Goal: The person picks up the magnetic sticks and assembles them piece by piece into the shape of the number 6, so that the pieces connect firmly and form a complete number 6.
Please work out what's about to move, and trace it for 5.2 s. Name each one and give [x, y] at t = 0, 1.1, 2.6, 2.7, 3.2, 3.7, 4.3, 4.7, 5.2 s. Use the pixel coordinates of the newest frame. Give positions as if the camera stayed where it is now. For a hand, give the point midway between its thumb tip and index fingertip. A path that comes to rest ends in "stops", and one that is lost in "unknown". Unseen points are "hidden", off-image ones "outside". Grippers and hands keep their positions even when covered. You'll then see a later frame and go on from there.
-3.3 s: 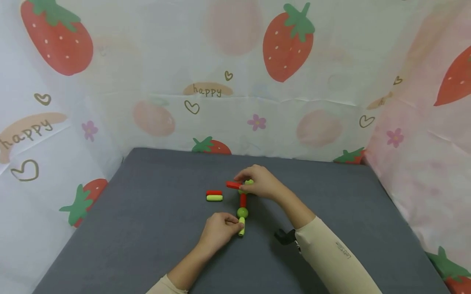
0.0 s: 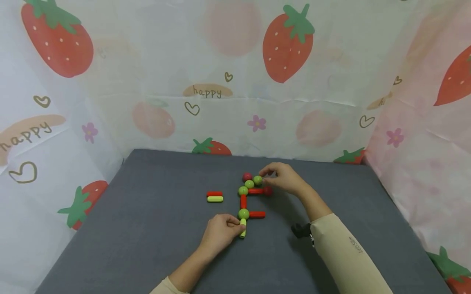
green magnetic ball: [258, 180] [257, 181] [259, 202] [258, 207] [253, 225] [249, 236] [245, 238] stops
right hand: [257, 176] [252, 177] [255, 198] [254, 202] [248, 219] [245, 228] stops

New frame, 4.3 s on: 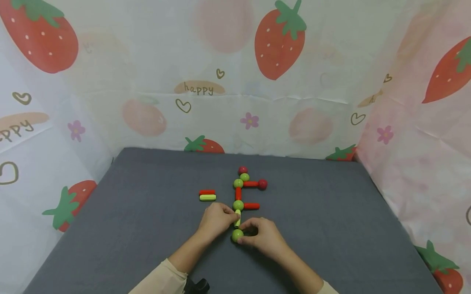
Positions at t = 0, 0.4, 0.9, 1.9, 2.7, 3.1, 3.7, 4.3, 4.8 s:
yellow-green magnetic stick: [208, 197] [208, 197] [208, 197] [208, 197] [208, 197] [209, 197] [208, 197] [212, 205] [222, 236]
left hand: [235, 213] [235, 213] [233, 211] [206, 195] [205, 195] [205, 196] [204, 196] [208, 203] [217, 230]

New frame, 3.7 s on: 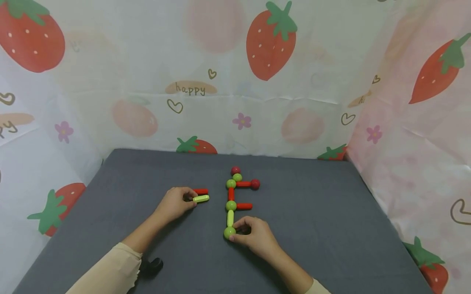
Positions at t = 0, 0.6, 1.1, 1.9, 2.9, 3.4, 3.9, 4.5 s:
yellow-green magnetic stick: [201, 198] [205, 206] [215, 237] [229, 254] stops
left hand: [197, 197] [200, 204] [210, 231] [221, 248] [220, 227] [225, 225] stops
right hand: [229, 226] [229, 227] [228, 227] [228, 227] [229, 227] [228, 227] [228, 227] [232, 239]

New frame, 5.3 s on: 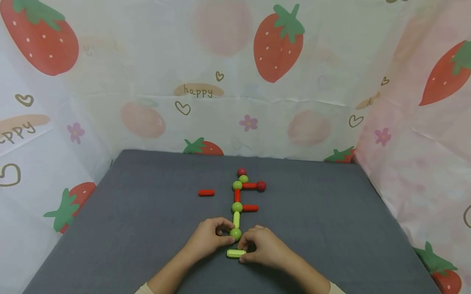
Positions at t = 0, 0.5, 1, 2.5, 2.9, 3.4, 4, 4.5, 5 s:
yellow-green magnetic stick: [236, 254] [246, 244] [251, 236] stops
left hand: [233, 228] [233, 228] [233, 228] [239, 207] [247, 202] stops
right hand: [236, 249] [244, 240] [250, 231] [249, 232] [249, 232] [248, 232] [249, 233] [250, 193] [238, 176]

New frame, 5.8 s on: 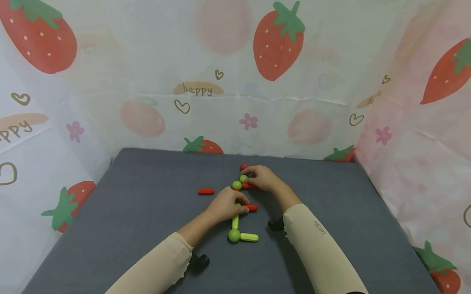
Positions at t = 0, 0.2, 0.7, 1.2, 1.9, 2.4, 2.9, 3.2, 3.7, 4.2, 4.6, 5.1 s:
green magnetic ball: [244, 179] [244, 179] [248, 176] [260, 185] [264, 204] stops
left hand: [247, 204] [247, 204] [246, 204] [247, 203] [246, 203] [246, 203] [242, 199] [231, 196] [203, 187] stops
right hand: [240, 174] [240, 174] [243, 172] [256, 181] [258, 197] stops

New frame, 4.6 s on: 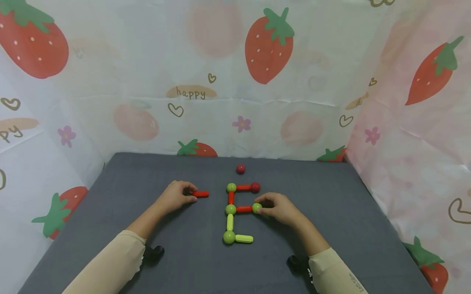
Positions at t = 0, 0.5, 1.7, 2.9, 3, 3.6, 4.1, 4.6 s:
red magnetic stick: [200, 194] [200, 193] [246, 215] [248, 224] stops
left hand: [198, 191] [198, 191] [238, 211] [241, 217] [241, 217] [242, 203] stops

